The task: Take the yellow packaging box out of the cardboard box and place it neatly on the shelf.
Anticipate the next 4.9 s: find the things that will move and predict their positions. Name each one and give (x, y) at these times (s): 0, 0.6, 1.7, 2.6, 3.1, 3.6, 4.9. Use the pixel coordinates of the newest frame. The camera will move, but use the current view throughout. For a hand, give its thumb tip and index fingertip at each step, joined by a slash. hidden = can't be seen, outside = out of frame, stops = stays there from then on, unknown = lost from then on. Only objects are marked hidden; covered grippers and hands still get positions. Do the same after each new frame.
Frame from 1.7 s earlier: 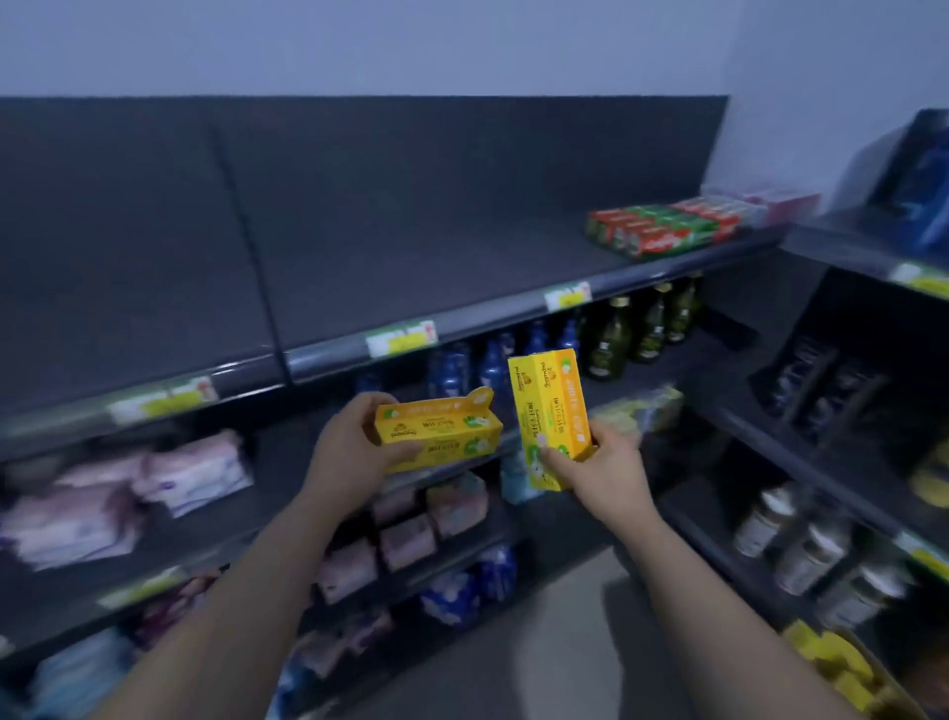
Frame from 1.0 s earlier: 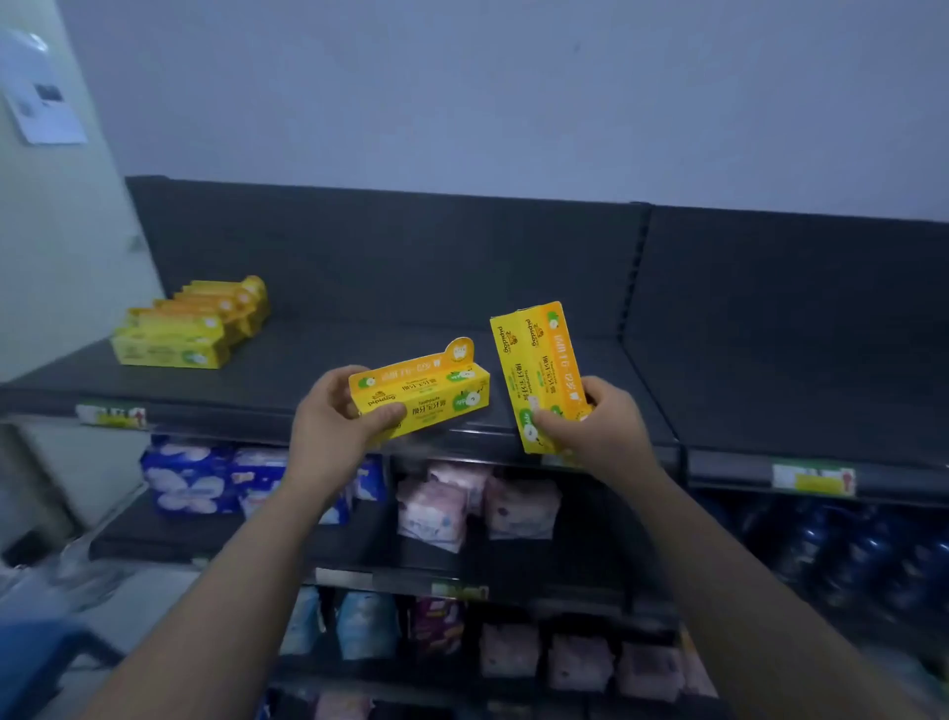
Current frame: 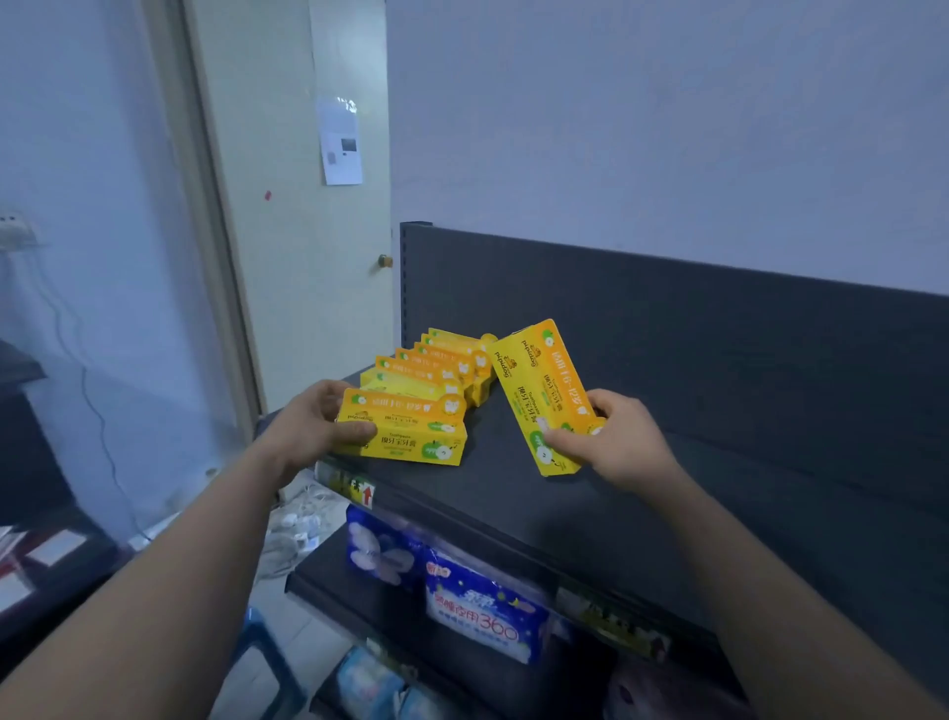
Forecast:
yellow box with green apple and orange tab: (403, 428) (392, 417) (394, 404) stops
yellow box with green apple and orange tab: (546, 398) (421, 386) (335, 406) hidden hidden hidden hidden
left hand: (372, 433)/(360, 403) (358, 414)/(360, 385) (335, 365)/(342, 353) outside unknown
right hand: (540, 433)/(560, 424) (485, 443)/(503, 420) (392, 453)/(437, 403) outside unknown

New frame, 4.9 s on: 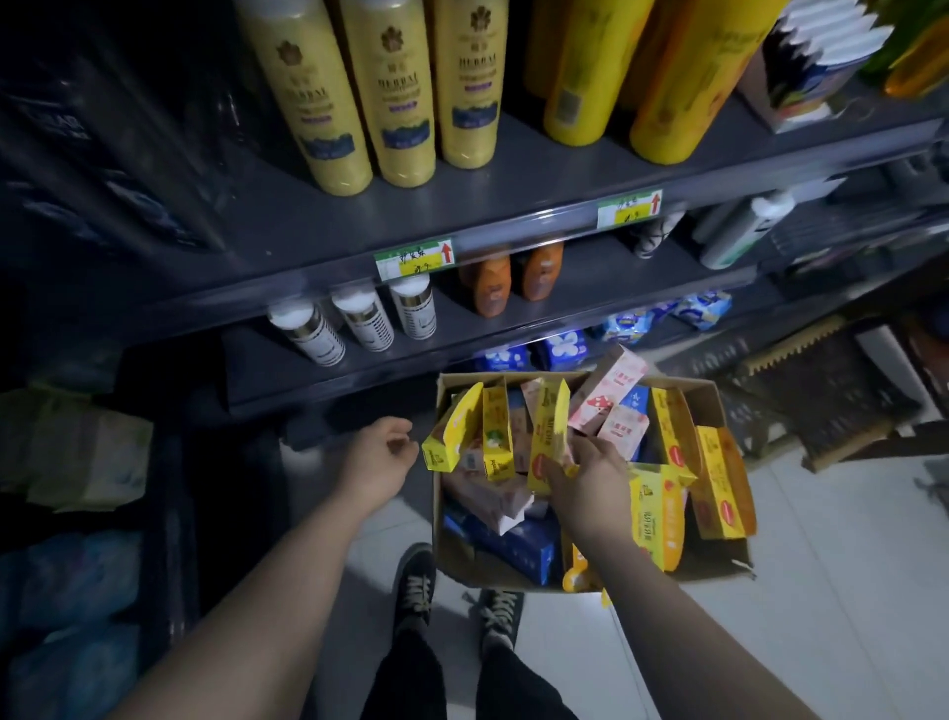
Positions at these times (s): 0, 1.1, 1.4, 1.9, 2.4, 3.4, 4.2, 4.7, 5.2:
yellow box with curved yellow flap: (452, 428) (433, 406) (402, 386) (314, 435) outside hidden hidden hidden hidden
yellow box with curved orange flap: (547, 435) (557, 391) (540, 371) (479, 360) (42, 709) hidden hidden hidden hidden
left hand: (413, 444)/(410, 427) (420, 408)/(428, 411) (391, 389)/(402, 377) (236, 432)/(319, 426) outside unknown
right hand: (549, 457)/(562, 439) (585, 411)/(561, 427) (578, 382)/(552, 400) (534, 341)/(507, 377) (225, 480)/(255, 551) unknown

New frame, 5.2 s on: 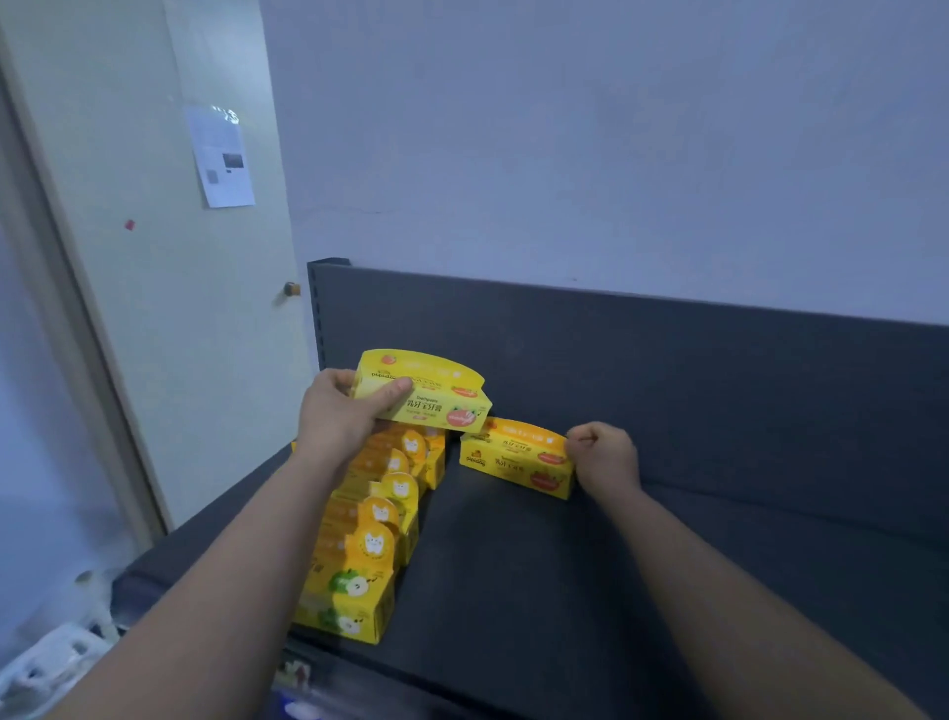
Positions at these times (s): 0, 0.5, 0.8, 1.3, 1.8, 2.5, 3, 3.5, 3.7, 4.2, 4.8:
yellow box with curved yellow flap: (423, 392) (464, 413) (521, 440) (514, 477) (528, 485) stops
yellow box with curved orange flap: (517, 457) (459, 484) stops
left hand: (412, 378)/(371, 379) (445, 402)/(414, 397) (482, 415)/(465, 411) (446, 417)/(443, 409) (512, 457)/(503, 430) outside unknown
right hand: (579, 444)/(568, 451) (551, 443)/(563, 405) (577, 477)/(579, 447) (564, 499)/(564, 479) (608, 506)/(643, 445) outside unknown

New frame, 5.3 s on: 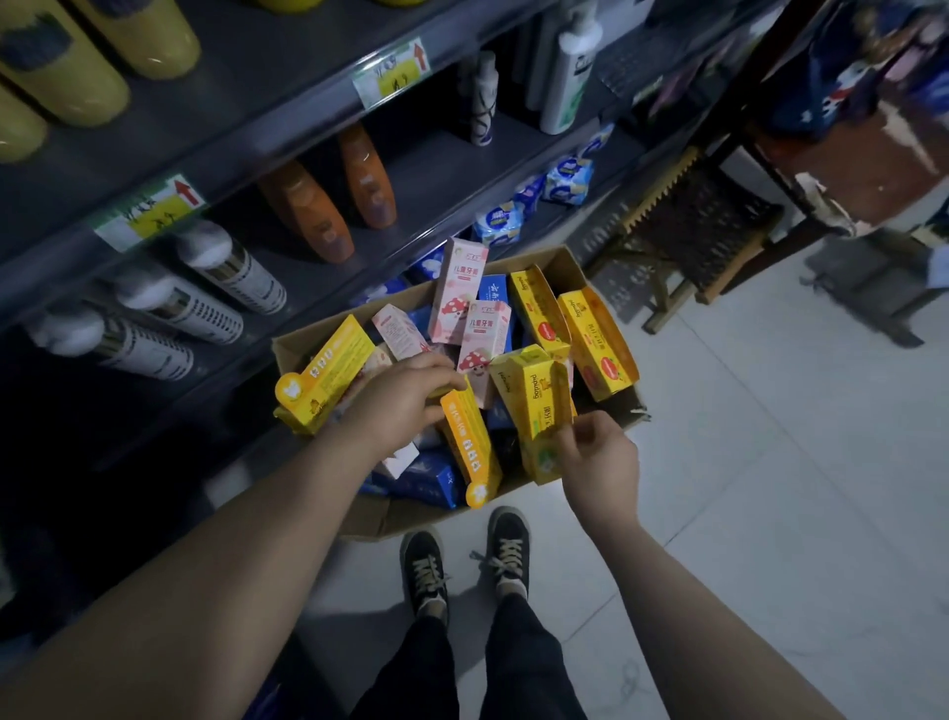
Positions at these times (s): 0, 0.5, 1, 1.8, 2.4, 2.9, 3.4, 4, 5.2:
yellow box with strawberry and orange tab: (469, 441) (424, 415) (335, 385) outside hidden hidden hidden hidden hidden
yellow box with green apple and orange tab: (534, 411) (556, 390) (478, 367) outside hidden hidden hidden hidden hidden
left hand: (444, 409)/(464, 389) (401, 381)/(388, 386) (255, 362)/(283, 359) outside unknown
right hand: (564, 421)/(566, 434) (589, 378)/(582, 388) (512, 346)/(500, 347) outside unknown

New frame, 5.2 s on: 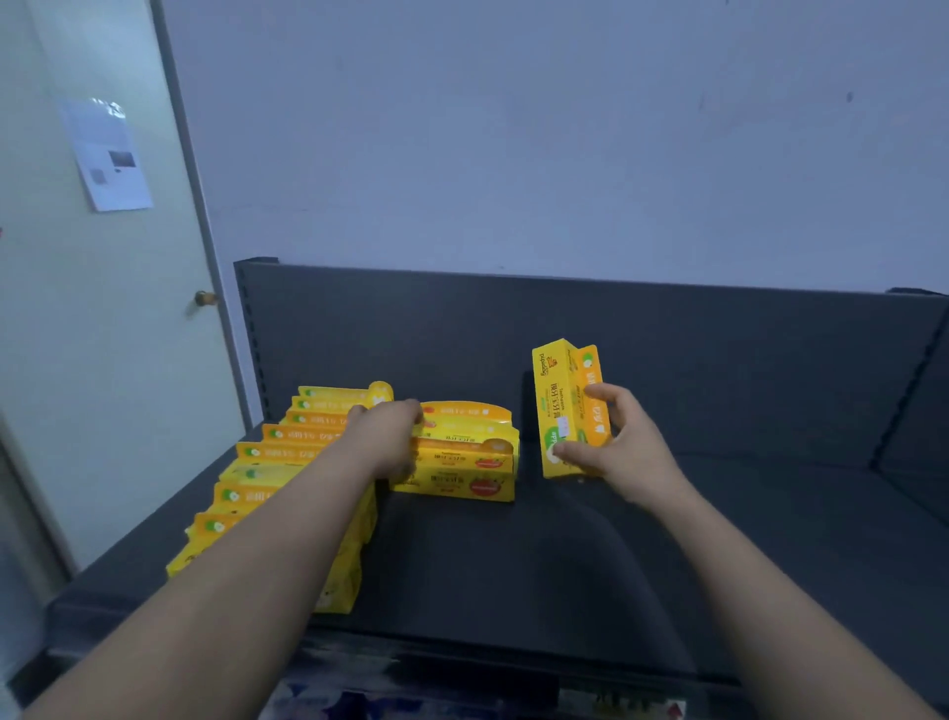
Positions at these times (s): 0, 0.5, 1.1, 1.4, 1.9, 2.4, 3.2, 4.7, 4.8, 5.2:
yellow box with green apple and orange tab: (571, 408) (427, 348) (299, 350) (293, 365) (292, 365) (316, 352) (304, 369) (351, 381) (351, 381) hidden
left hand: (413, 466)/(420, 415) (285, 398)/(280, 386) (270, 408)/(269, 404) (282, 407)/(283, 420) (284, 405)/(290, 417) (272, 406)/(299, 393) (274, 410)/(285, 407) (653, 507)/(657, 455) (775, 566)/(766, 509) outside
right hand: (552, 452)/(584, 389) (437, 393)/(460, 342) (340, 372)/(340, 338) (330, 381)/(330, 350) (336, 381)/(336, 348) (363, 374)/(366, 341) (353, 386)/(359, 347) (694, 558)/(719, 476) (823, 633)/(845, 537) outside

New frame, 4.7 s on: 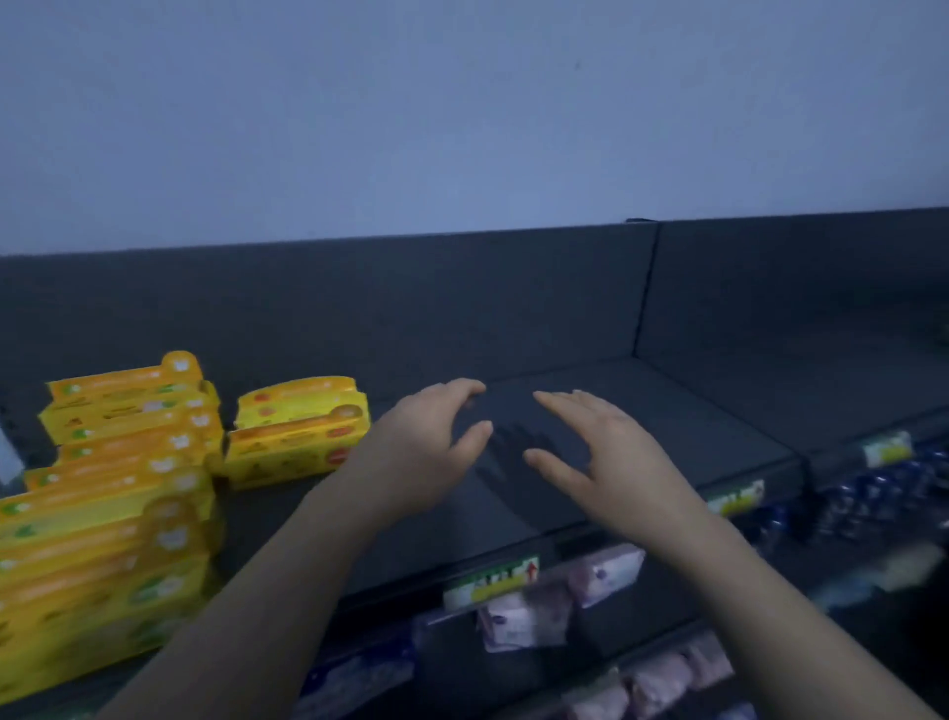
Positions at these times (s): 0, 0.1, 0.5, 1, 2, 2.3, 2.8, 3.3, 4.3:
left hand: (488, 418)/(485, 377) (576, 433)/(566, 396) (885, 543)/(884, 517) outside outside outside outside outside outside
right hand: (524, 448)/(532, 381) (610, 468)/(614, 400) (924, 616)/(931, 556) outside outside outside outside outside outside

